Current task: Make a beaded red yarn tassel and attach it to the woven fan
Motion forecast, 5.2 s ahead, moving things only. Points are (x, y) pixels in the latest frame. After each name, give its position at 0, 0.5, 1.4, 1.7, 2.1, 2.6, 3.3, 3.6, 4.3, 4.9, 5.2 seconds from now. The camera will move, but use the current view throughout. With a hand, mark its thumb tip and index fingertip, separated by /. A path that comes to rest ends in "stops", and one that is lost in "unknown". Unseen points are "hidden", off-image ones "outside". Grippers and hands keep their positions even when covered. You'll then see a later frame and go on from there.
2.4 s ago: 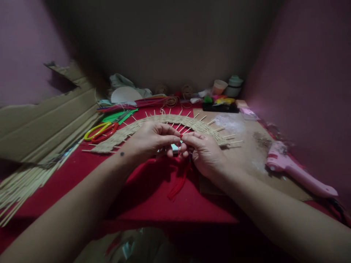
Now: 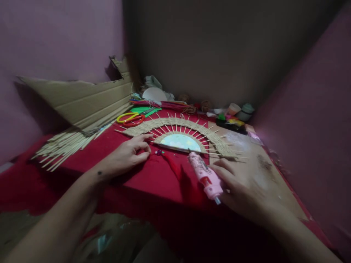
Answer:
pink hot glue gun: (207, 179) (191, 176) (191, 174) (190, 174) (190, 174) (190, 175) (190, 174) (191, 175) (189, 173) (191, 174) (188, 173)
right hand: (218, 182)/(209, 175) (204, 178)/(200, 176) (204, 176)/(202, 179) (204, 175)/(202, 179) (204, 175)/(202, 179) (204, 175)/(202, 180) (205, 175)/(202, 180) (205, 176)/(203, 181) (201, 174)/(201, 180) (201, 176)/(200, 178) (198, 175)/(197, 177)

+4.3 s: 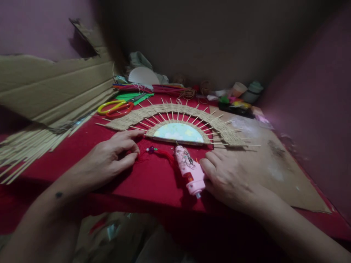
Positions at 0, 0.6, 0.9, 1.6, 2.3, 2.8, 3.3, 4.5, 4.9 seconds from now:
beaded red yarn tassel: (168, 156) (168, 156) (168, 156) (168, 156) (168, 156) (168, 156) (168, 156) (181, 164) (188, 156)
pink hot glue gun: (191, 171) (193, 171) (190, 171) (194, 171) (194, 172) (259, 159) (284, 158) (291, 167) (291, 167)
left hand: (138, 154)/(135, 160) (138, 155)/(135, 160) (138, 154)/(135, 160) (137, 153)/(139, 157) (137, 154)/(136, 160) (137, 153)/(136, 159) (136, 141)/(138, 145) (169, 146)/(167, 152) (172, 141)/(169, 145)
right hand: (206, 170)/(205, 176) (206, 172)/(204, 173) (202, 171)/(201, 173) (212, 172)/(209, 179) (208, 171)/(208, 177) (269, 169)/(260, 153) (286, 163)/(282, 155) (186, 160)/(184, 164) (192, 142)/(188, 147)

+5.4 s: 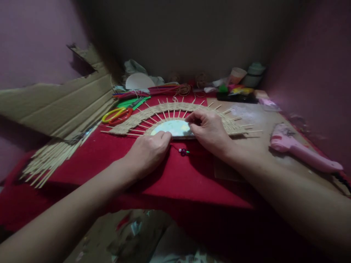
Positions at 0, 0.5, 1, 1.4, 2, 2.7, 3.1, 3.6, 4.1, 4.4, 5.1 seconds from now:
left hand: (165, 141)/(164, 145) (170, 139)/(168, 141) (171, 138)/(167, 140) (169, 136)/(167, 135) (170, 137)/(167, 134) (139, 127)/(142, 131) unknown
right hand: (193, 124)/(185, 124) (201, 119)/(193, 119) (198, 123)/(190, 123) (198, 124)/(189, 123) (196, 126)/(188, 126) (197, 126)/(189, 127) (196, 126)/(189, 126) stops

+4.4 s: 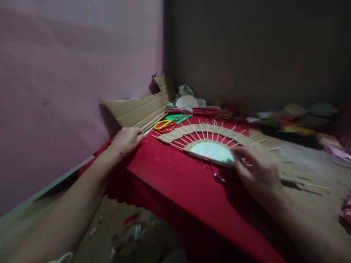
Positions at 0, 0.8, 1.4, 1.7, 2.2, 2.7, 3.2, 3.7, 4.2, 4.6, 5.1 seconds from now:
thin bamboo stick: hidden hidden (141, 134) (153, 138) (193, 152) (199, 155) (200, 159) (206, 162) stops
right hand: (236, 153)/(230, 153) (237, 154)/(232, 153) (239, 154)/(232, 153) (235, 157)/(229, 154) (228, 159)/(223, 160) (232, 163)/(224, 153) (230, 164)/(220, 157) stops

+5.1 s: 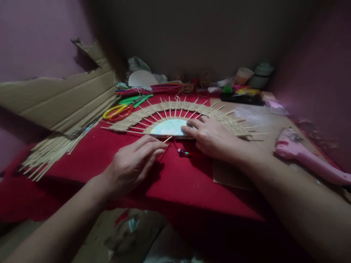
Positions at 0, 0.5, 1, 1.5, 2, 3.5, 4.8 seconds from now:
left hand: (161, 155)/(167, 149) (164, 155)/(169, 150) (167, 155)/(171, 149) (170, 160)/(176, 150) (165, 158)/(172, 149) stops

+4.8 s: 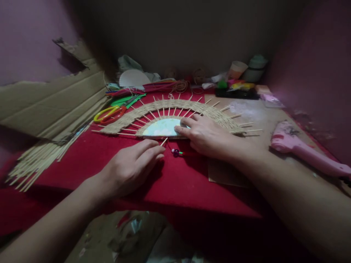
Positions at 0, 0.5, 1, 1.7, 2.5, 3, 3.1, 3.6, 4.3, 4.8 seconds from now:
thin bamboo stick: (162, 143) (157, 142) (163, 142) (161, 142) (164, 142) (138, 136) (121, 131) (143, 136) (159, 141) (144, 141)
left hand: (158, 159)/(164, 150) (151, 151)/(159, 147) (161, 154)/(165, 148) (158, 155)/(163, 148) (161, 158)/(166, 150) (128, 137)/(139, 142) (102, 122)/(124, 134) (143, 139)/(145, 145) (155, 145)/(153, 145) (139, 141)/(138, 144)

